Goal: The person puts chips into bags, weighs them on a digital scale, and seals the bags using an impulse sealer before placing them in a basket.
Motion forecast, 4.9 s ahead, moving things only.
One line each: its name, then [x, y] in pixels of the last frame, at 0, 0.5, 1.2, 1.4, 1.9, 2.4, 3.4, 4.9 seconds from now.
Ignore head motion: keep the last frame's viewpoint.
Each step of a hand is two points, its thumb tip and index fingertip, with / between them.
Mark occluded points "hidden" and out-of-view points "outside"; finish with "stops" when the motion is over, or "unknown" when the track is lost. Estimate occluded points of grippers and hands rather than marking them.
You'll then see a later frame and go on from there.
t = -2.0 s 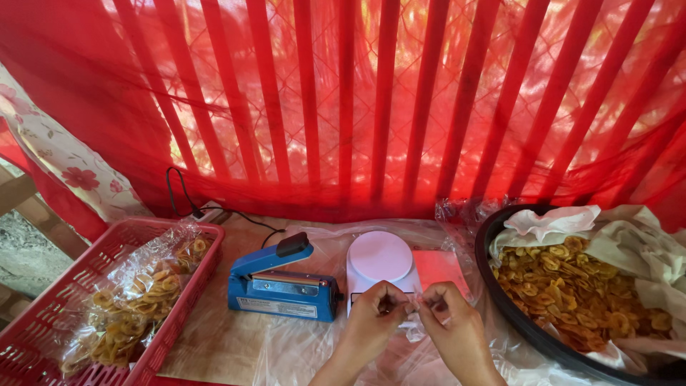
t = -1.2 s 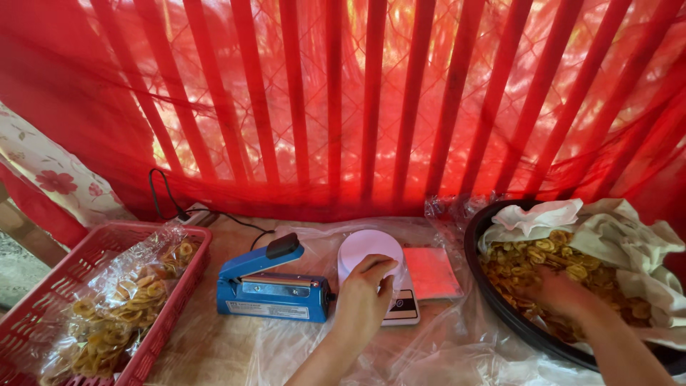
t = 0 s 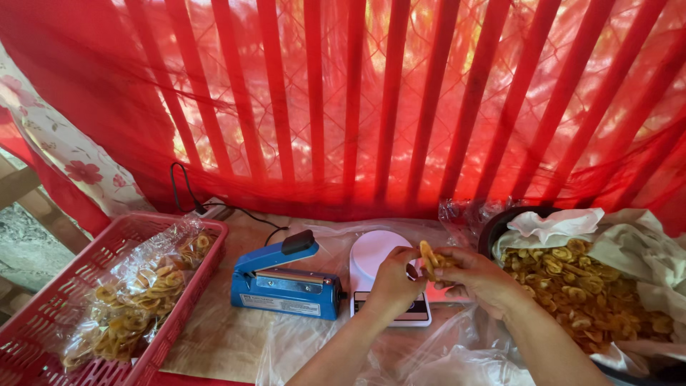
small clear plastic bag: [419, 277] [431, 280] [429, 278] [425, 275] [400, 274] [397, 273] [388, 277] [395, 280]
handful of banana chips: [432, 259] [442, 267] [433, 281] [429, 277] hidden hidden hidden hidden
banana chip: hidden hidden hidden hidden [427, 329] [427, 329] [429, 333] [412, 248]
left hand: [425, 280]/[425, 254] [426, 282]/[428, 256] [419, 271]/[420, 249] [414, 271]/[415, 248] [401, 264]/[400, 238] [397, 262]/[395, 241] [387, 265]/[387, 240] [397, 269]/[396, 248]
right hand: [435, 269]/[427, 258] [438, 278]/[434, 255] [423, 262]/[434, 257] [421, 258]/[426, 257] [419, 239]/[419, 232] [450, 309]/[453, 301] [439, 353]/[438, 328] [417, 253]/[421, 244]

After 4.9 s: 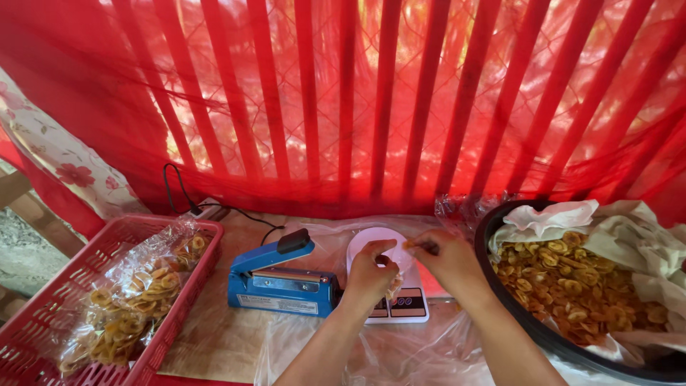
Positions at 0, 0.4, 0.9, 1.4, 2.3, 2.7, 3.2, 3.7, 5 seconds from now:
small clear plastic bag: [394, 278] [392, 280] [394, 277] [394, 279] [407, 279] [409, 280] [410, 281] [397, 279] [394, 284]
handful of banana chips: hidden hidden hidden [538, 292] [422, 244] hidden hidden hidden hidden
right hand: [416, 251]/[420, 241] [516, 291]/[518, 276] [532, 295]/[518, 279] [538, 303]/[526, 289] [410, 251]/[405, 237] [509, 235]/[503, 225] [556, 311]/[559, 291] [576, 311]/[580, 294] [575, 270]/[575, 265]

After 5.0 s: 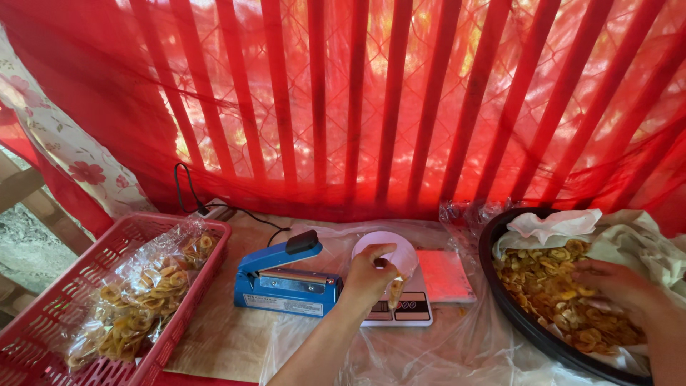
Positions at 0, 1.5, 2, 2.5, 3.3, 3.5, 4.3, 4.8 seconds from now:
handful of banana chips: hidden hidden hidden hidden hidden hidden [561, 267] [414, 243]
right hand: [574, 276]/[574, 271] [573, 246]/[590, 234] [584, 250]/[589, 247] [575, 261]/[585, 257] [531, 300]/[536, 288] [560, 329]/[554, 309] [560, 274]/[557, 260] [415, 251]/[412, 227]

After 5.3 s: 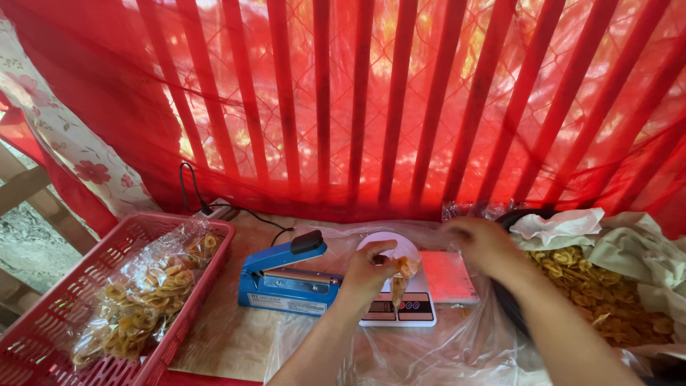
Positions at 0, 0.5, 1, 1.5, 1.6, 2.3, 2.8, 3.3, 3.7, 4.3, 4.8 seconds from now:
small clear plastic bag: [400, 279] [386, 261] [406, 276] [415, 277] [412, 277] [404, 262] [403, 263] [392, 261] [396, 260] [397, 244] [392, 257]
handful of banana chips: hidden hidden [530, 258] [418, 229] [416, 231] hidden hidden hidden hidden hidden hidden
left hand: [401, 262]/[398, 242] [382, 251]/[383, 229] [407, 264]/[406, 244] [413, 265]/[416, 245] [411, 264]/[412, 245] [402, 254]/[404, 235] [399, 253]/[404, 236] [383, 252]/[394, 246] [390, 242]/[389, 242] [388, 248]/[387, 246] [377, 276]/[389, 265]
right hand: [453, 237]/[446, 229] [571, 326]/[565, 313] [533, 253]/[529, 243] [423, 233]/[418, 227] [419, 237]/[414, 230] [451, 283]/[450, 282] [421, 241]/[416, 228] [416, 244]/[416, 235] [421, 243]/[420, 238] [413, 251]/[408, 241] [420, 283]/[412, 274]

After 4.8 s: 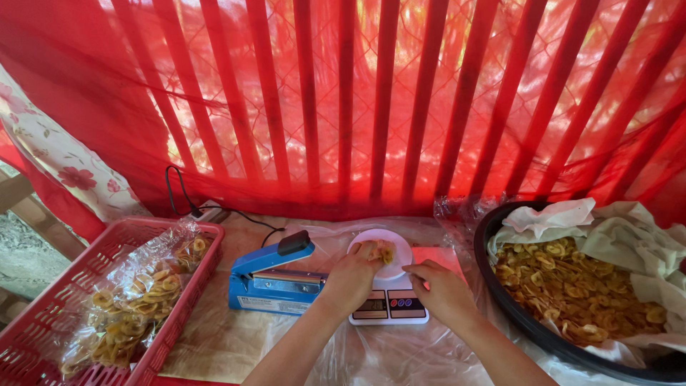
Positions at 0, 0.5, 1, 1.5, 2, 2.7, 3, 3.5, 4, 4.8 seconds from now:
small clear plastic bag: [385, 254] [379, 253] [379, 252] [377, 252] [384, 255] [408, 280] [413, 281] [395, 292] [381, 292] [380, 292]
left hand: [370, 273]/[382, 263] [365, 274]/[377, 262] [363, 272]/[379, 261] [362, 284]/[379, 265] [368, 268]/[367, 258] [392, 279]/[388, 258] [401, 281]/[398, 261] [371, 267]/[391, 272] [354, 268]/[371, 264] [357, 272]/[366, 267]
right hand: [413, 280]/[405, 271] [536, 291]/[542, 291] [535, 308]/[543, 305] [535, 288]/[541, 276] [410, 266]/[409, 256] [427, 269]/[424, 259] [424, 266]/[418, 240] [418, 268]/[409, 266] [417, 283]/[410, 276] [401, 301]/[399, 286]

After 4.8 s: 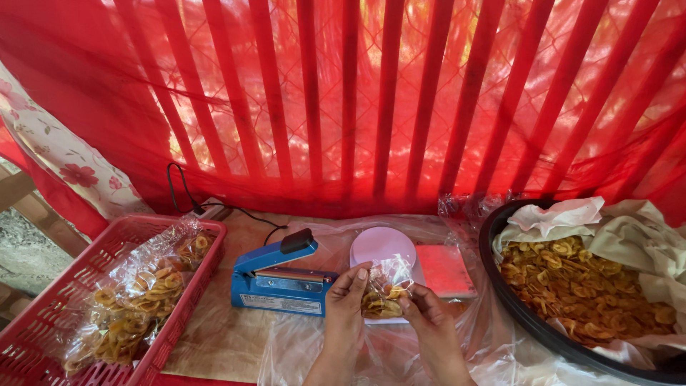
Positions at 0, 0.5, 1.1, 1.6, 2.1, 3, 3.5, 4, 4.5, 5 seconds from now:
small clear plastic bag: [384, 292] [380, 302] [380, 308] [387, 270] [299, 270] [296, 273] [296, 275] [299, 274] [295, 269] [292, 266]
left hand: [361, 272]/[370, 267] [357, 277]/[369, 276] [353, 279]/[369, 279] [296, 286]/[310, 280] [266, 309]/[268, 292] [276, 291]/[270, 280] [290, 288]/[271, 276] [290, 289]/[269, 277] [288, 289]/[266, 279] [289, 291]/[276, 281]
right hand: [405, 301]/[404, 285] [407, 284]/[396, 278] [405, 282]/[392, 281] [392, 243]/[389, 242] [300, 285]/[288, 272] [314, 300]/[297, 287] [318, 297]/[305, 286] [323, 239]/[312, 215] [319, 272]/[310, 259] [319, 276]/[310, 262]

